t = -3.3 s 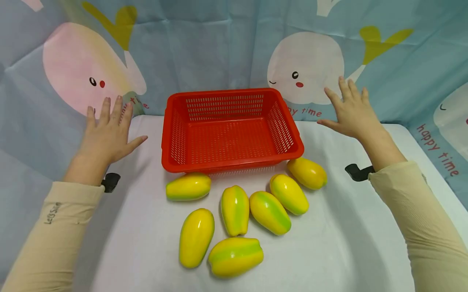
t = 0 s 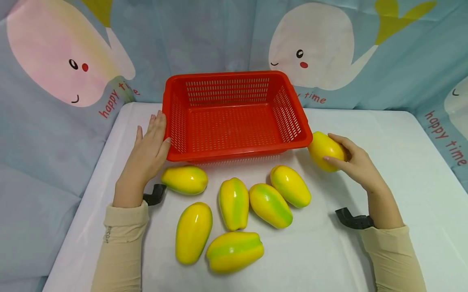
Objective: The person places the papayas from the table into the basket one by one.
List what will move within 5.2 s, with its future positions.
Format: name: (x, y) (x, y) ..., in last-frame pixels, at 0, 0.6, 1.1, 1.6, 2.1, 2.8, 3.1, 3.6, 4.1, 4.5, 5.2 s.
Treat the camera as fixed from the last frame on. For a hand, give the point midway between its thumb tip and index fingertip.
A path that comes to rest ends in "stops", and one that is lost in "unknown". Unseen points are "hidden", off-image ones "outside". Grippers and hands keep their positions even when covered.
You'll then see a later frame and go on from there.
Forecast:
yellow-green papaya: (326, 152) (334, 142) (327, 125) (304, 119) (285, 118) (271, 122) (267, 126) (265, 129) (258, 132) stops
right hand: (324, 146) (334, 135) (327, 119) (303, 113) (283, 113) (267, 117) (261, 123) (260, 129) (261, 129) (263, 127) (273, 128)

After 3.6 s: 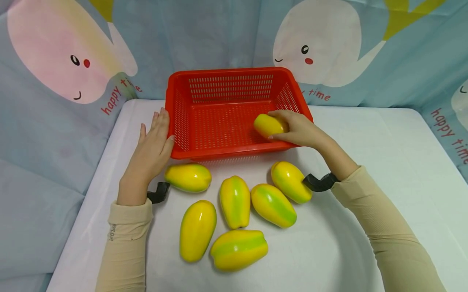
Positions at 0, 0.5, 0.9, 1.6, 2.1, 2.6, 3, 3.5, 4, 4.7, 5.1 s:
yellow-green papaya: (291, 182) (291, 182) (291, 182) (291, 182) (291, 182) (291, 182) (291, 182) (291, 182) (292, 167) (285, 166) (286, 168)
right hand: (265, 127) (266, 126) (267, 125) (278, 126) (298, 146) (300, 159) (294, 169) (292, 173) (288, 167) (277, 168) (278, 170)

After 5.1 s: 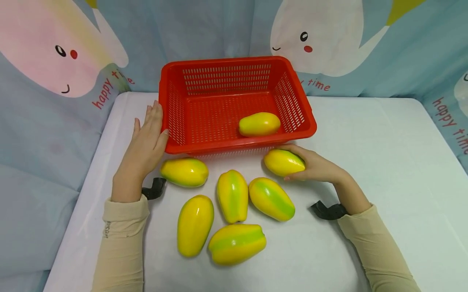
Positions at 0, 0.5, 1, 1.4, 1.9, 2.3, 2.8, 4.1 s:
yellow-green papaya: (284, 163) (287, 165) (288, 167) (283, 165) (276, 160) (257, 147) (239, 130) (221, 120)
right hand: (276, 164) (277, 166) (278, 169) (274, 168) (267, 163) (249, 150) (230, 129) (210, 117)

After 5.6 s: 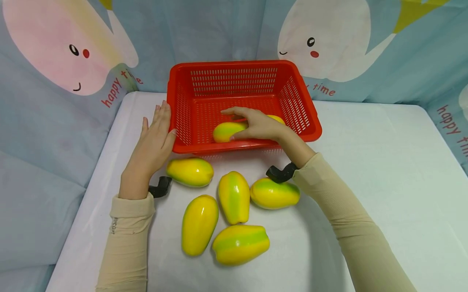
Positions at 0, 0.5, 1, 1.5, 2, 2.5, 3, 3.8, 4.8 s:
right hand: (220, 125) (223, 121) (227, 121) (259, 142) (272, 175) (275, 188) (275, 190) (274, 189) (276, 184)

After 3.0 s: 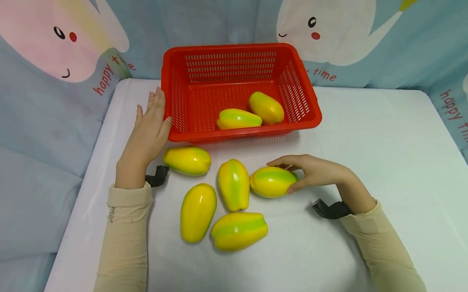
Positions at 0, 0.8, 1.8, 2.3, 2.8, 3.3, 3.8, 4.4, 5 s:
yellow-green papaya: (274, 182) (275, 180) (275, 175) (275, 173) (274, 159) (260, 141) (242, 127) (222, 114) (216, 112)
right hand: (273, 179) (273, 178) (275, 174) (275, 172) (276, 159) (265, 142) (247, 128) (225, 110) (215, 106)

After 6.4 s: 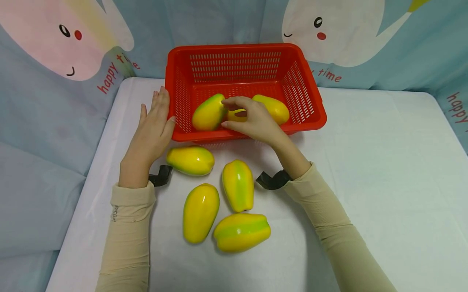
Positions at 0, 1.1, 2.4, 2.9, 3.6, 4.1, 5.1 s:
yellow-green papaya: (209, 112) (205, 91) stops
right hand: (218, 113) (222, 120) (258, 213) (252, 229) (248, 234) stops

